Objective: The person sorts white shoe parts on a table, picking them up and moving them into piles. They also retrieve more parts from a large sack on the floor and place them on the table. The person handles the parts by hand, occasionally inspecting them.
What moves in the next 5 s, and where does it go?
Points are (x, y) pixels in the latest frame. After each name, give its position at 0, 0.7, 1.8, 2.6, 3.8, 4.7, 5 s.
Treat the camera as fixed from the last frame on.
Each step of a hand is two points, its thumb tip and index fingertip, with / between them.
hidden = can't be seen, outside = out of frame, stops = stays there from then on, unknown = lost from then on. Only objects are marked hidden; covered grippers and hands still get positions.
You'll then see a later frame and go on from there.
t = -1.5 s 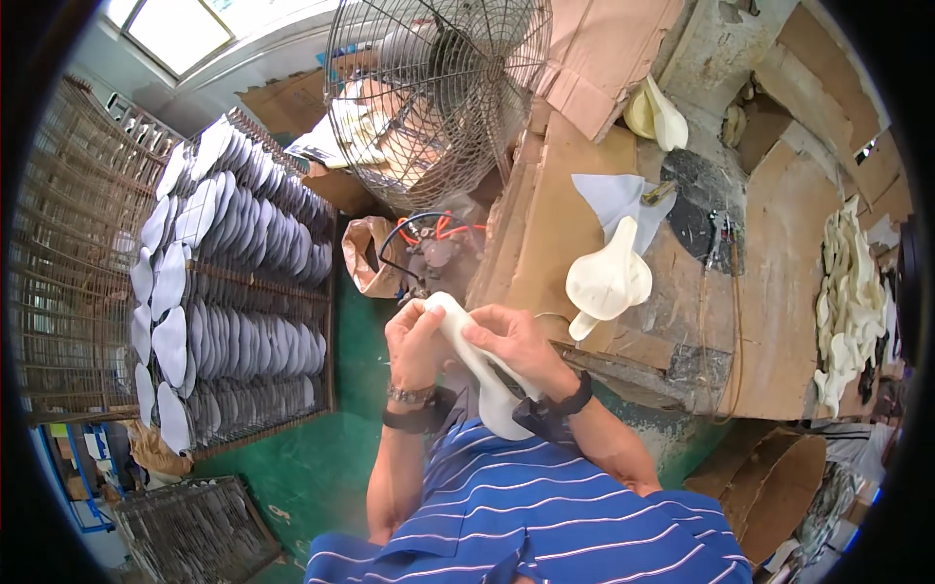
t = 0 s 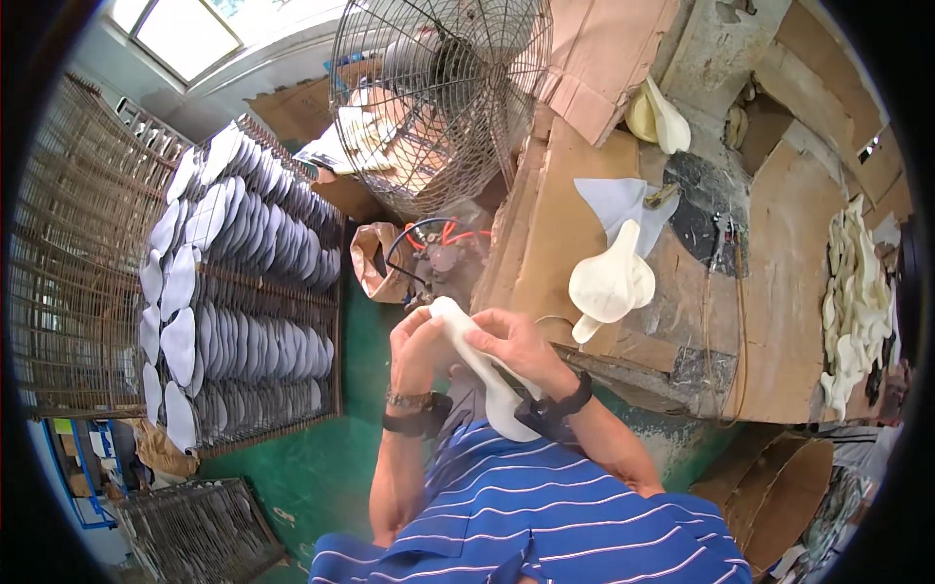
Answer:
white foam saddle-shaped part with slot: (486, 371) (484, 359) (481, 353) (621, 281) (626, 264) (482, 306) (452, 323)
white foam saddle-shaped part: (606, 279) (606, 279) (606, 279) (606, 279) (606, 279) (500, 284) (502, 304)
white foam saddle-shaped part: (630, 295) (630, 295) (630, 295) hidden hidden (538, 287) (557, 299)
left hand: (437, 322)/(445, 314) (393, 309)/(403, 308) (397, 314)/(402, 314) (415, 354)/(415, 345) (428, 355)/(427, 347) (480, 322)/(476, 299) (450, 318)/(474, 296)
right hand: (468, 335)/(468, 329) (520, 333)/(515, 335) (532, 353)/(522, 353) (622, 315)/(617, 315) (620, 293)/(619, 287) (554, 331)/(545, 300) (569, 310)/(546, 304)

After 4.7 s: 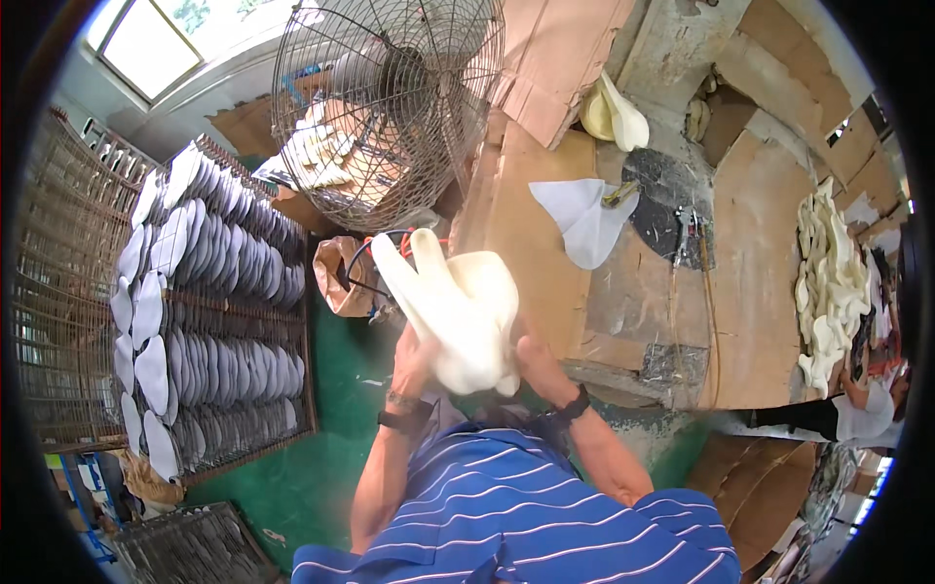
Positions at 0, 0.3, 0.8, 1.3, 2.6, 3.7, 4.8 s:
white foam saddle-shaped part with slot: (438, 321) (409, 341) (468, 369) (496, 385) (414, 356) (452, 346) (489, 471)
white foam saddle-shaped part: (453, 299) (456, 320) hidden hidden hidden (580, 295) hidden
white foam saddle-shaped part: (492, 299) (514, 309) (522, 302) (504, 328) (541, 265) (555, 297) (468, 419)
left hand: (437, 337)/(433, 313) (406, 336)/(430, 311) (451, 384)/(462, 350) (456, 385)/(468, 355) (412, 365)/(409, 351) (432, 340)/(445, 335) (459, 458)/(487, 437)
right hand: (511, 343)/(502, 311) (526, 320)/(503, 314) (558, 294)/(519, 303) (517, 377)/(508, 347) (543, 324)/(559, 287) (589, 354)/(606, 320) (483, 472)/(492, 442)

